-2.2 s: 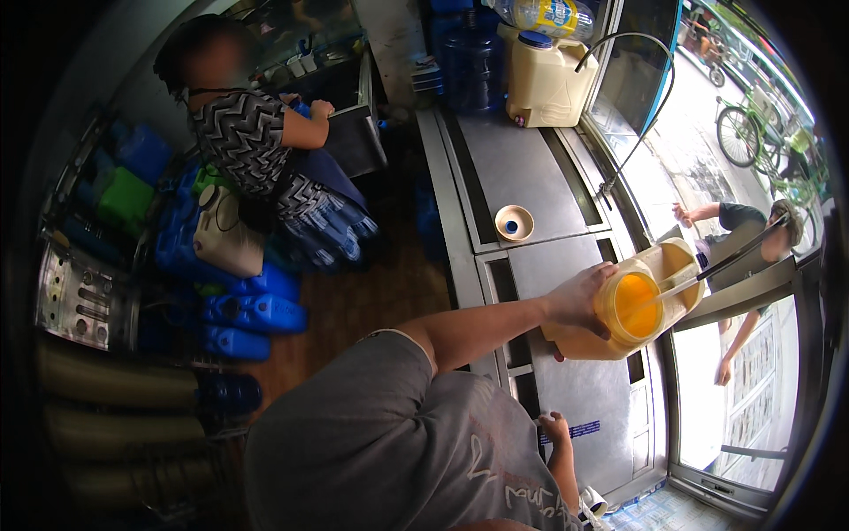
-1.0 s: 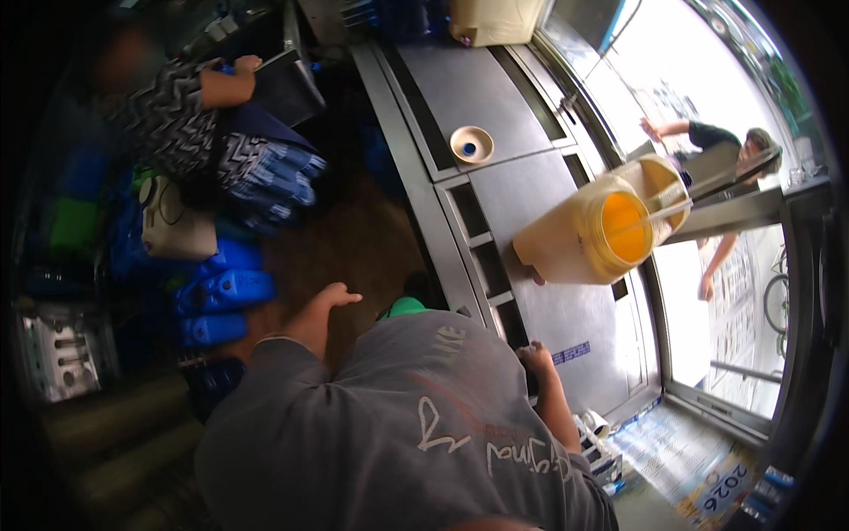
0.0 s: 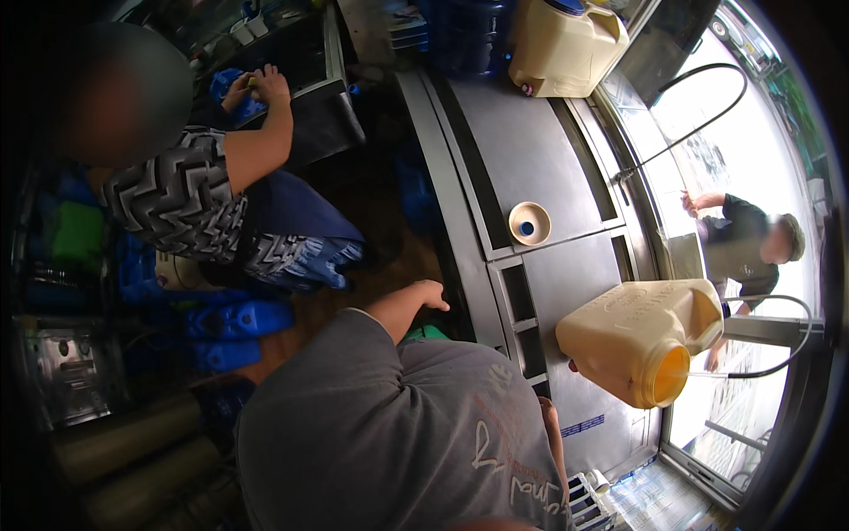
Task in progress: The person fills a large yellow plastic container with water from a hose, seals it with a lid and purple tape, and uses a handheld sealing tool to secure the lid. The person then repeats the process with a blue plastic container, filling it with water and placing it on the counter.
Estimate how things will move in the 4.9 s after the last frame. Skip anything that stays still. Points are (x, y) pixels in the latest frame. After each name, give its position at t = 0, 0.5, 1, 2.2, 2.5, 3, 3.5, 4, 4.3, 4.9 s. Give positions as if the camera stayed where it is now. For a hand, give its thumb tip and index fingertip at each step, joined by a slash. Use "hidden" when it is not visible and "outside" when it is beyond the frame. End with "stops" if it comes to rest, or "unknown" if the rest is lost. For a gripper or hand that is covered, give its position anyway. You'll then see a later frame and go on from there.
small blue screw cap: (527, 228) (527, 228) (522, 232) (499, 156) (529, 160) (534, 209) (528, 226) stops
small blue cap with purple wrap: (726, 309) (726, 309) (726, 309) (726, 309) (726, 309) (726, 309) (724, 307) (718, 301) (721, 298) (725, 275)
left hand: (448, 311)/(440, 293) (458, 287)/(455, 268) (519, 241)/(527, 224) (502, 159)/(504, 141) (525, 152)/(535, 154) (528, 211)/(540, 204) (571, 330)/(601, 274) (631, 402)/(660, 339) (637, 406)/(668, 340) unknown
right hand: (531, 403)/(539, 398) (518, 403)/(528, 396) (509, 433)/(518, 432) (513, 431)/(522, 430) (512, 427)/(521, 425) (590, 415)/(595, 413) (725, 296)/(723, 312) (716, 295)/(716, 291) (720, 295)/(717, 293) (728, 264)/(723, 267)

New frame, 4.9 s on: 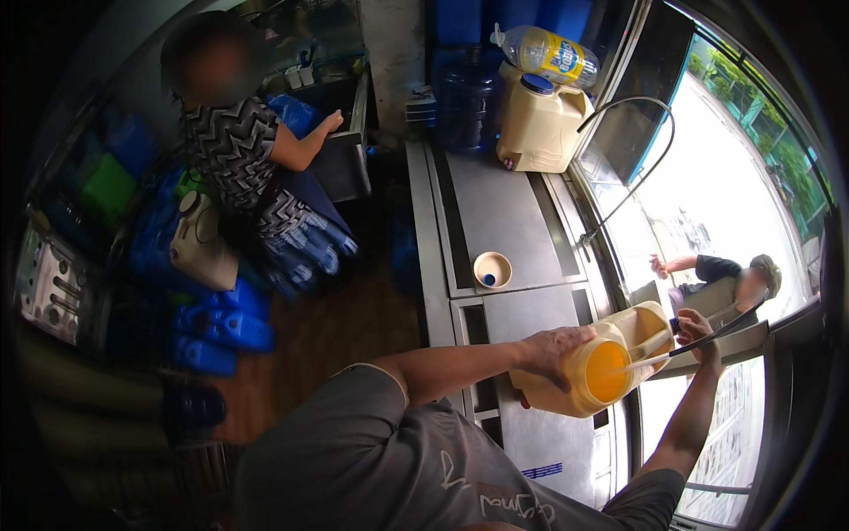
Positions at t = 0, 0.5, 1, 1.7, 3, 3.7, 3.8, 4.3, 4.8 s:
small blue screw cap: (488, 279) (488, 279) (488, 279) (488, 279) (488, 279) (488, 279) (482, 276) (452, 260) (496, 288)
small blue cap with purple wrap: (675, 325) (677, 320) (678, 321) (676, 321) (535, 444) (439, 259) (437, 254) (441, 253) (421, 220)
right hand: (679, 314)/(675, 318) (675, 314)/(677, 309) (680, 318)/(681, 308) (677, 320)/(679, 310) (529, 441)/(543, 440) (455, 268)/(466, 267) (474, 277)/(483, 282) (461, 263)/(453, 260) (490, 288)/(496, 289)

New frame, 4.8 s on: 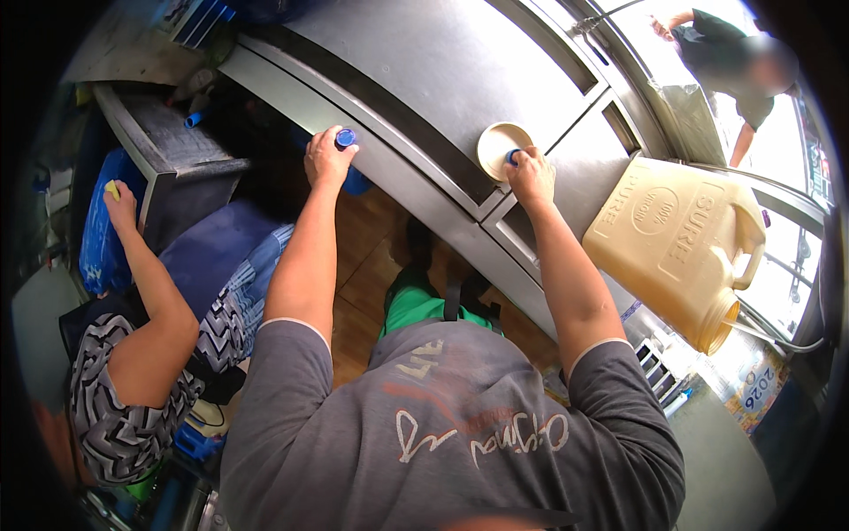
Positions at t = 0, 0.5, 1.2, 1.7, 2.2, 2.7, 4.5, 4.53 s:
large round cream lid: (504, 150) (504, 150) (532, 206) (523, 298) (524, 305) (528, 308) (517, 282) (519, 283)
small blue screw cap: (513, 157) (549, 193) (758, 270) (765, 223) (764, 221) (766, 228) hidden hidden
left hand: (356, 149)/(340, 128) (444, 186)/(442, 153) (517, 216)/(505, 211) (507, 300)/(497, 295) (506, 307)/(497, 303) (511, 308)/(501, 303) (496, 277)/(486, 269) (498, 279)/(487, 271)
right hand: (509, 163)/(514, 159) (541, 200)/(554, 182) (754, 269)/(755, 261) (767, 223)/(765, 205) (769, 218)/(765, 202) (770, 227)/(766, 211) (755, 211)/(756, 206) (752, 210)/(755, 207)

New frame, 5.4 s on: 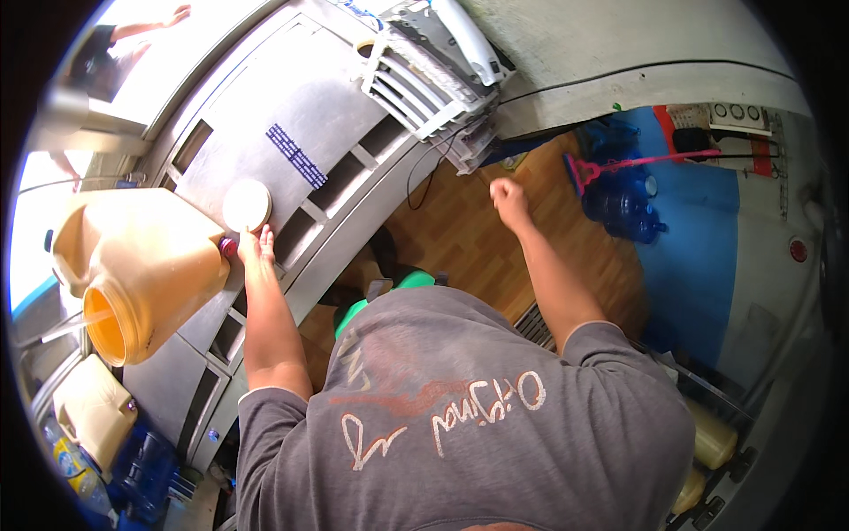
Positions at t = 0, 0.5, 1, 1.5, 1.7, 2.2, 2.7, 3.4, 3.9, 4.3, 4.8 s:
small purple shrink seal: hidden hidden hidden (492, 136) (474, 156) (358, 148) (162, 360) (49, 217) (61, 212) (61, 223) (59, 226)
white heat gun with blue nozzle: (466, 37) (466, 37) (466, 37) (466, 37) (466, 37) (460, 29) (464, 18) (298, 152) (148, 148) (86, 166) (64, 183)
left hand: (243, 224)/(248, 226) (284, 243)/(266, 242) (313, 231)/(291, 218) (380, 204)/(366, 178) (451, 199)/(451, 167) (361, 169)/(359, 166) (163, 363)/(158, 360) (53, 223)/(56, 216) (59, 219)/(61, 209) (54, 225)/(56, 218) (56, 231)/(56, 223)
right hand: (492, 185)/(490, 187) (488, 116)/(494, 117) (474, 125)/(482, 122) (500, 144)/(496, 141) (481, 161)/(476, 153) (465, 59)/(483, 37) (464, 30)/(464, 32) (335, 196)/(335, 146) (167, 161)/(174, 119) (89, 148)/(102, 137) (64, 178)/(76, 156)

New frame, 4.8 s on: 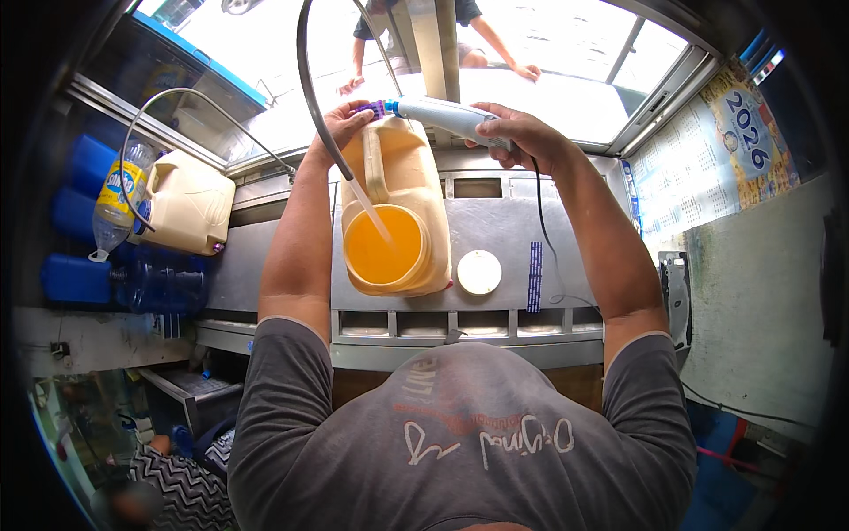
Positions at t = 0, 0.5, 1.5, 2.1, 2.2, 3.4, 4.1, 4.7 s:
white heat gun with blue nozzle: (451, 119) (448, 117) (447, 116) (449, 111) (447, 109) (429, 90) (431, 90) (405, 71)
left hand: (372, 112)/(369, 104) (373, 111)/(370, 104) (378, 108)/(371, 103) (373, 98)/(367, 94) (360, 95)/(365, 92) (363, 95)/(362, 90) (348, 88)/(357, 86) (371, 110)/(365, 92)
right hand: (479, 132)/(468, 114) (482, 129)/(470, 109) (480, 134)/(472, 107) (481, 126)/(475, 99) (477, 124)/(470, 97) (464, 103)/(451, 74) (462, 102)/(448, 75) (420, 76)/(413, 51)

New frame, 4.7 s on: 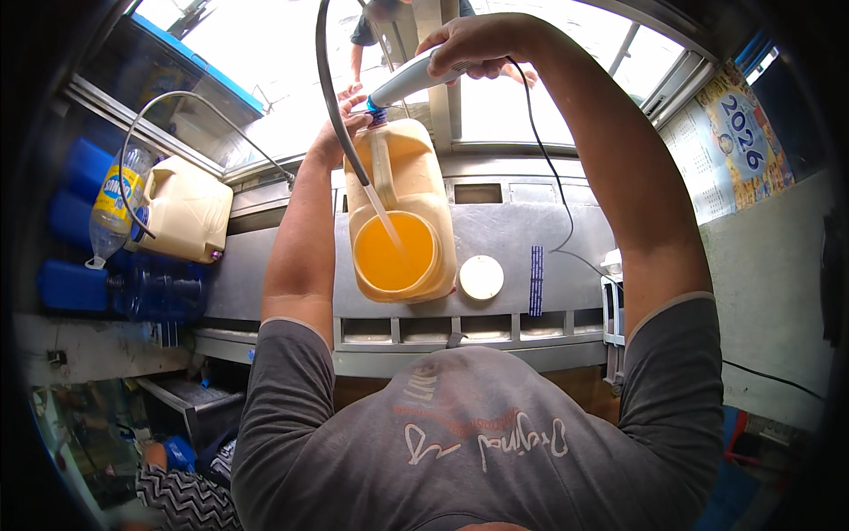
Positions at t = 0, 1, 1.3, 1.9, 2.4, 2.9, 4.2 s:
white heat gun with blue nozzle: (417, 77) (451, 110) (467, 130) (680, 305) (688, 293) (687, 304) hidden
left hand: (376, 115)/(368, 97) (380, 103)/(372, 112) (368, 108)/(370, 105) (369, 107)/(371, 101) (369, 106)/(366, 103) (381, 109)/(380, 97) (444, 306)/(350, 268)
right hand: (431, 82)/(422, 57) (485, 122)/(473, 95) (501, 141)/(485, 118) (684, 338)/(683, 310) (684, 317)/(690, 314) (646, 282)/(656, 271) (363, 124)/(356, 120)

